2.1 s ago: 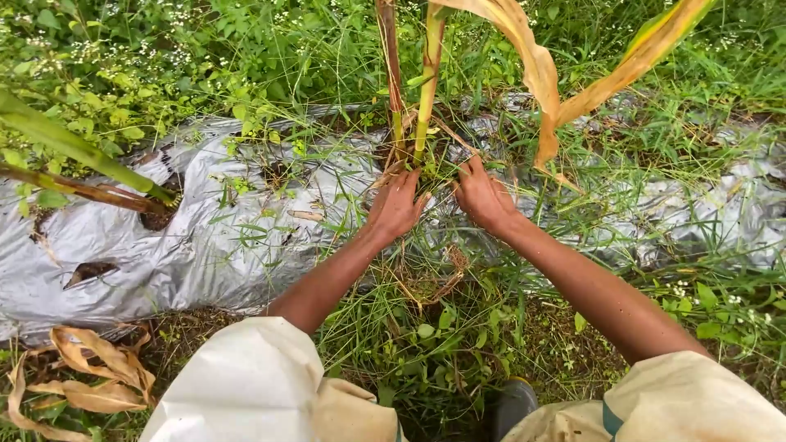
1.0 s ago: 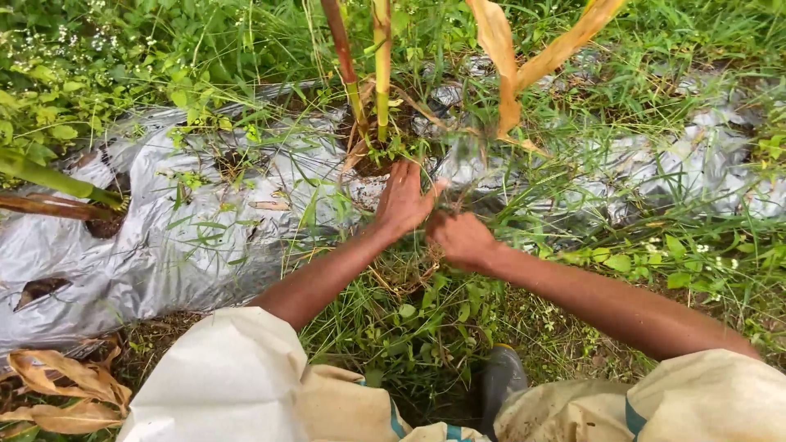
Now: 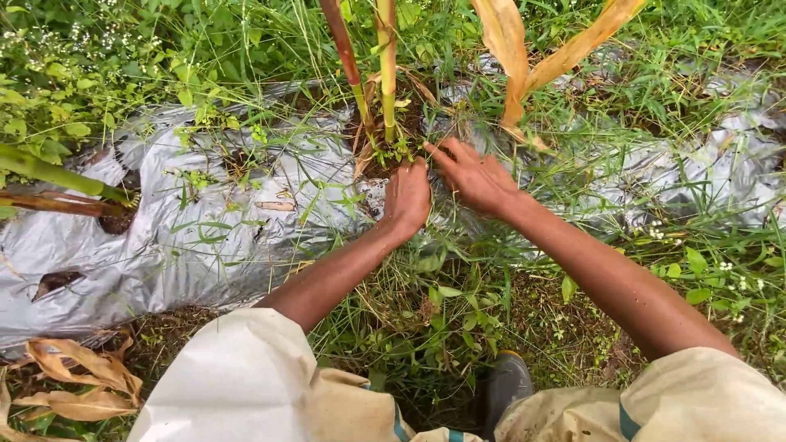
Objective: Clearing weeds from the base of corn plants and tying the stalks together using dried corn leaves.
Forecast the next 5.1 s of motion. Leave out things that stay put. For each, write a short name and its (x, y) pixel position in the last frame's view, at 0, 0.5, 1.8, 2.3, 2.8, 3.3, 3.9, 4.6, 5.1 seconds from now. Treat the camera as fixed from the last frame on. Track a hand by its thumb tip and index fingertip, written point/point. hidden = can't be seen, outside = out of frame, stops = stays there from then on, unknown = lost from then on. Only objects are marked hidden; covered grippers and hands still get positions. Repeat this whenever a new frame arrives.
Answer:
small dried husk piece: (364, 161) (364, 161) (364, 161) (365, 161) (397, 252) (426, 333) (430, 343) stops
left hand: (417, 184)/(423, 167) (420, 181)/(428, 168) (337, 317)/(337, 327) (328, 261)/(368, 228) (349, 157)/(352, 142) (368, 154)/(359, 124) (364, 145)/(367, 128) (378, 147)/(379, 142) (381, 162)/(368, 145)
right hand: (452, 165)/(444, 139) (444, 169)/(443, 172) (422, 280)/(395, 270) (393, 172)/(374, 173) (389, 173)/(382, 175) (398, 311)/(400, 311) (369, 262)/(373, 262) (393, 232)/(393, 234) (389, 224)/(392, 224)

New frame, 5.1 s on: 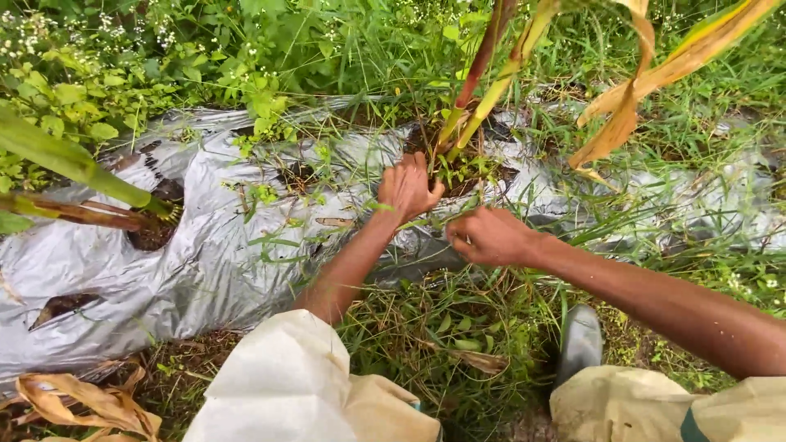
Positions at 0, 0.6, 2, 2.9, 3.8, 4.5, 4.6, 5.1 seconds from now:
left hand: (434, 182)/(417, 164) (427, 197)/(416, 224) (457, 179)/(446, 170) (442, 181)/(447, 181) (446, 180)/(448, 174) (461, 177)/(450, 180) (456, 179)/(448, 185) (449, 186)/(453, 181)
right hand: (456, 244)/(455, 244) (448, 239)/(464, 238) (486, 174)/(485, 169) (502, 157)/(495, 157) (483, 168)/(479, 163) (480, 168)/(473, 165) (477, 168)/(471, 161) (476, 163)/(470, 166)

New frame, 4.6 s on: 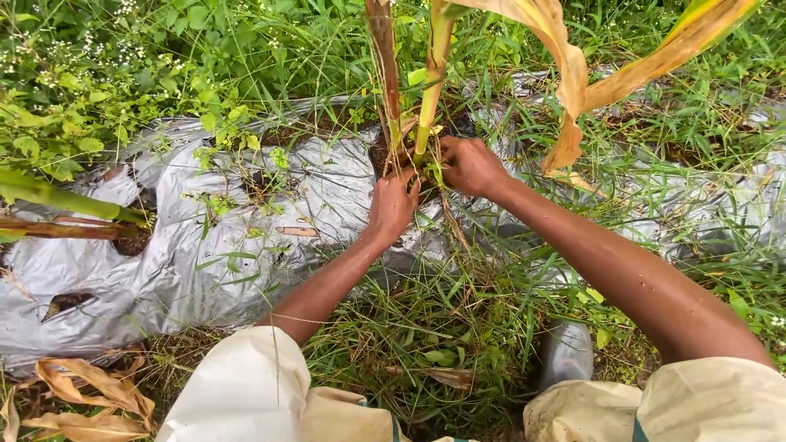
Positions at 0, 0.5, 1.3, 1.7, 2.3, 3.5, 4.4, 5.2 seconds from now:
long dried corn leaf: (571, 68) (571, 68) (571, 68) (571, 68) (571, 68) (571, 68) (560, 100) (530, 186)
left hand: (423, 185)/(417, 191) (412, 194)/(418, 188) (451, 301)/(434, 292) (408, 215)/(404, 229) (380, 193)/(377, 209) (393, 292)/(387, 296) (366, 61)/(371, 75) (401, 56)/(399, 39)
right hand: (448, 172)/(442, 165) (448, 167)/(441, 170) (425, 150)/(416, 136) (414, 155)/(414, 152) (423, 212)/(420, 200) (427, 262)/(432, 259) (409, 12)/outside (435, 122)/(414, 131)

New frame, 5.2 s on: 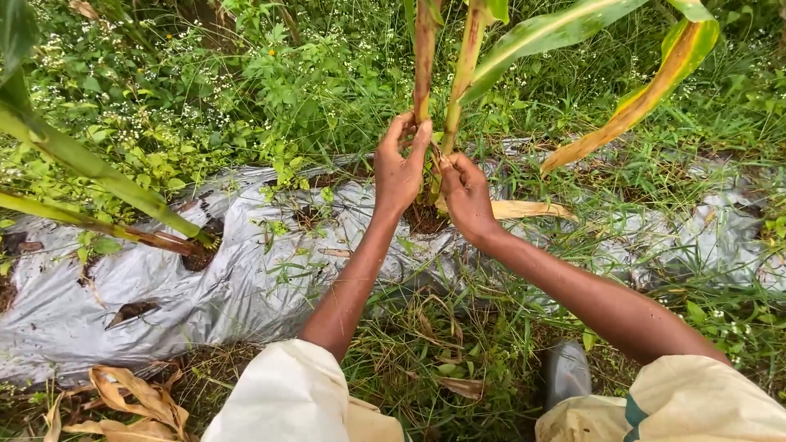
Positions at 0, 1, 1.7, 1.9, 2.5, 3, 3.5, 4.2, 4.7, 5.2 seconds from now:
long dried corn leaf: (513, 209) (477, 189) (441, 222) (436, 245) (453, 331) (454, 386) (470, 383) stops
left hand: (428, 122)/(425, 114) (430, 184)/(433, 195) (422, 286)/(418, 292) (423, 295)/(425, 296) (451, 266)/(481, 260) (508, 274)/(517, 255) (473, 291)/(472, 278) (476, 295)/(472, 288) (477, 281)/(468, 277) (460, 236)/(453, 227)
right hand: (447, 165)/(433, 171) (440, 243)/(428, 243) (437, 280)/(426, 271) (446, 247)/(428, 232) (484, 299)/(471, 302) (520, 378)/(531, 386) (508, 298)/(515, 300) (469, 254)/(452, 245) (467, 249)/(455, 245) (461, 240)/(455, 247)

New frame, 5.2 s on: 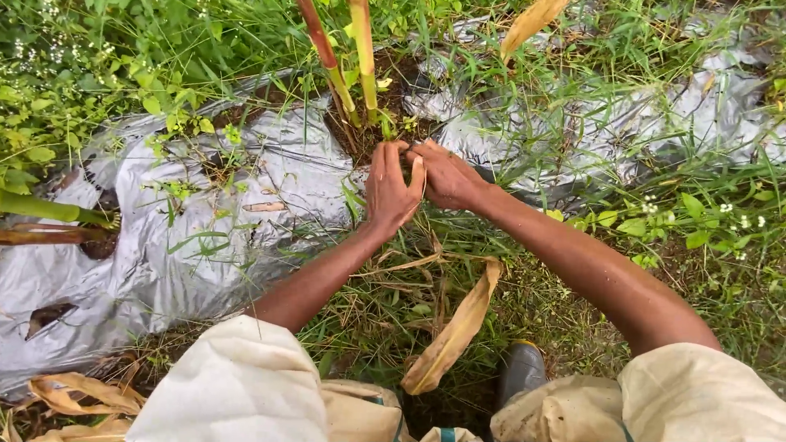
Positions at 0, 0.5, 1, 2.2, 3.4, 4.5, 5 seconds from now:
bunch of grassy weeds: hidden (420, 216) (410, 211) (418, 207) (453, 240) (501, 259) hidden
left hand: (416, 165)/(408, 154) (403, 161)/(400, 164) (400, 159)/(400, 163) (414, 161)/(412, 168) (422, 225)/(430, 217) (402, 312)/(396, 279) (393, 319)/(400, 312)
right hand: (420, 169)/(414, 178) (410, 177)/(410, 184) (412, 176)/(410, 179) (432, 182)/(420, 176) (495, 219)/(486, 228) (527, 235)/(485, 207) (419, 292)/(416, 280)

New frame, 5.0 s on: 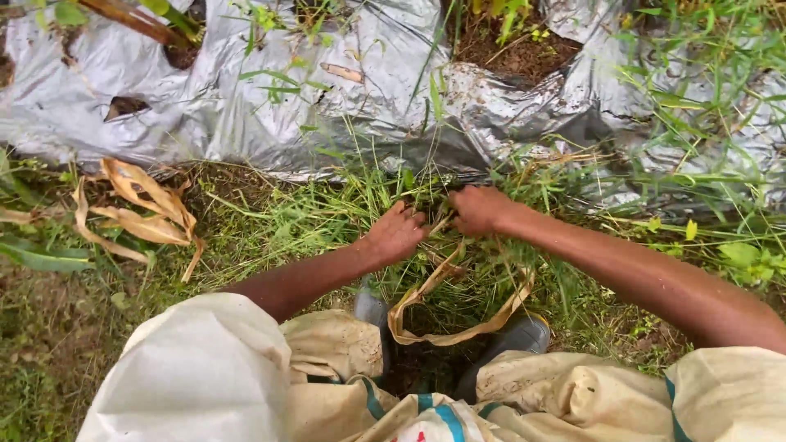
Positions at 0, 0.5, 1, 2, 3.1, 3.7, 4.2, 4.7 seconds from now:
wooden-handled sickle: hidden hidden hidden (467, 172) (656, 95) (625, 84) (605, 54) (597, 79)
small green weed sprig: hidden hidden hidden (517, 19) (517, 19) (514, 23) (513, 27) (505, 63)
left hand: (418, 238)/(428, 235) (406, 228)/(418, 225) (422, 233)/(433, 219) (482, 145)/(522, 123) (398, 210)/(417, 175) (542, 9)/outside (495, 85)/(498, 73) (500, 94)/(502, 98)
right hand: (456, 223)/(457, 211) (465, 210)/(473, 211) (497, 184)/(491, 174) (495, 166)/(492, 153) (626, 101)/(626, 106) (597, 114)/(616, 86) (579, 100)/(610, 29) (564, 116)/(581, 92)

